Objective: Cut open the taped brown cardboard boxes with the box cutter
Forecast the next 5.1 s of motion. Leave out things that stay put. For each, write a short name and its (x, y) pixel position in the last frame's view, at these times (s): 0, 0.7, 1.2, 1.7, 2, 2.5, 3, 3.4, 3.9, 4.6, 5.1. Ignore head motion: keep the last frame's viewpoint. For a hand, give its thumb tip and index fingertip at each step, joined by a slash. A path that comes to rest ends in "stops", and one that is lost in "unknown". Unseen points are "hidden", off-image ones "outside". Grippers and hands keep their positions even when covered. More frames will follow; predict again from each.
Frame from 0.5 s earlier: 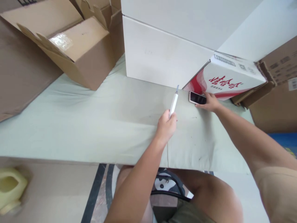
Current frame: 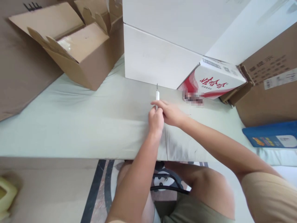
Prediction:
white box cutter: (157, 98) (99, 47) (88, 62) (209, 139) (231, 144) (240, 141) (235, 144) (236, 147) (206, 145) (224, 143) (259, 149)
small brown cardboard box: (79, 53) (79, 53) (83, 62) (156, 119) (171, 122) (194, 123) (188, 126) (188, 129) (171, 117) (191, 124) (193, 124)
left hand: (161, 109)/(163, 109) (131, 105)/(131, 104) (104, 109)/(102, 110) (101, 100)/(107, 97) (138, 95)/(149, 95) (192, 107)/(182, 115) (188, 108)/(180, 100) (183, 113)/(188, 111) (155, 99)/(155, 97) (183, 115)/(177, 107) (202, 133)/(202, 129)
right hand: (160, 113)/(149, 105) (88, 64)/(89, 47) (82, 64)/(80, 61) (193, 137)/(202, 143) (219, 140)/(223, 144) (218, 137)/(236, 141) (217, 144)/(231, 144) (221, 151)/(230, 146) (193, 143)/(203, 137) (209, 144)/(218, 140) (249, 137)/(242, 129)

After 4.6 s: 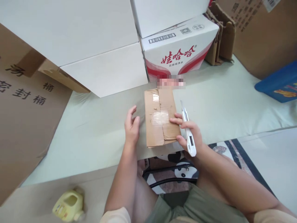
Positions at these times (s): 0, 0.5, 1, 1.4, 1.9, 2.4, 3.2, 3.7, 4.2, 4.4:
white box cutter: (188, 130) (205, 132) (190, 132) (185, 136) (183, 134) (181, 135) (199, 141) (209, 116) (179, 118) (175, 120)
small brown cardboard box: (161, 117) (162, 117) (158, 118) (157, 117) (157, 117) (157, 116) (157, 115) (144, 109) (156, 107) (153, 105)
left hand: (139, 116)/(139, 108) (153, 131)/(162, 122) (156, 133)/(163, 122) (156, 133)/(162, 123) (155, 132)/(162, 123) (155, 132)/(162, 123) (174, 142)/(163, 125) (116, 120)/(118, 118) (131, 118)/(136, 115) (127, 117)/(134, 116)
right hand: (173, 136)/(178, 130) (188, 121)/(187, 112) (172, 126)/(171, 124) (170, 128)/(168, 128) (169, 124)/(166, 126) (167, 125)/(165, 127) (174, 131)/(175, 135) (190, 111)/(190, 108) (170, 126)/(171, 114) (165, 130)/(171, 112)

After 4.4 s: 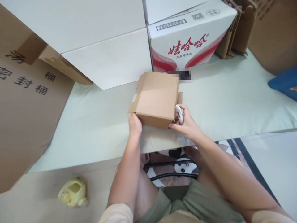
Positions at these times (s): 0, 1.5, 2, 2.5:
white box cutter: (180, 115) hidden (202, 107) (197, 107)
small brown cardboard box: (157, 99) (166, 111) (157, 113) (153, 102)
right hand: (169, 125)/(176, 107) (191, 106)/(188, 107) (194, 102)/(196, 103) (192, 101)/(189, 103)

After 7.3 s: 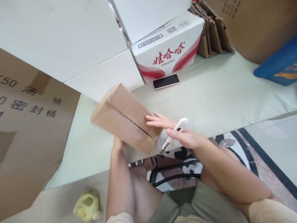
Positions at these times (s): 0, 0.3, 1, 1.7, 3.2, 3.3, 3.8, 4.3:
white box cutter: (174, 135) (174, 125) (173, 127) (193, 138) (176, 120) (174, 122) (181, 121) (172, 131)
small brown cardboard box: (128, 120) (137, 124) (150, 124) (149, 121) hidden (127, 119) (136, 117) (138, 116)
left hand: (120, 125)/(124, 117) (121, 124)/(122, 115) (134, 137)/(138, 125) (140, 131)/(141, 120) unknown
right hand: (164, 133)/(144, 127) (165, 115)/(152, 122) (166, 121)/(162, 126) (164, 135)/(169, 142) (161, 113)/(164, 111) (159, 115)/(161, 113) (167, 110)/(170, 110) (156, 128)/(159, 118)

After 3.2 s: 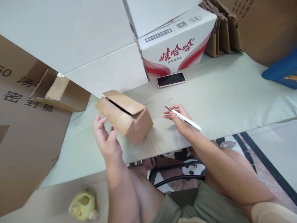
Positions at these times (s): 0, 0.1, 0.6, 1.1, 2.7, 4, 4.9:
white box cutter: (184, 119) (181, 121) (191, 120) (181, 130) (184, 124) (177, 125) (176, 125)
small brown cardboard box: hidden (130, 117) (140, 115) (143, 114) (148, 110) (145, 109) (145, 109)
right hand: (168, 111)/(170, 110) (166, 113)/(167, 111) (176, 108)/(178, 108) (163, 127)/(166, 117) (169, 123)/(178, 114) (166, 124)/(172, 116) (166, 124)/(172, 117)

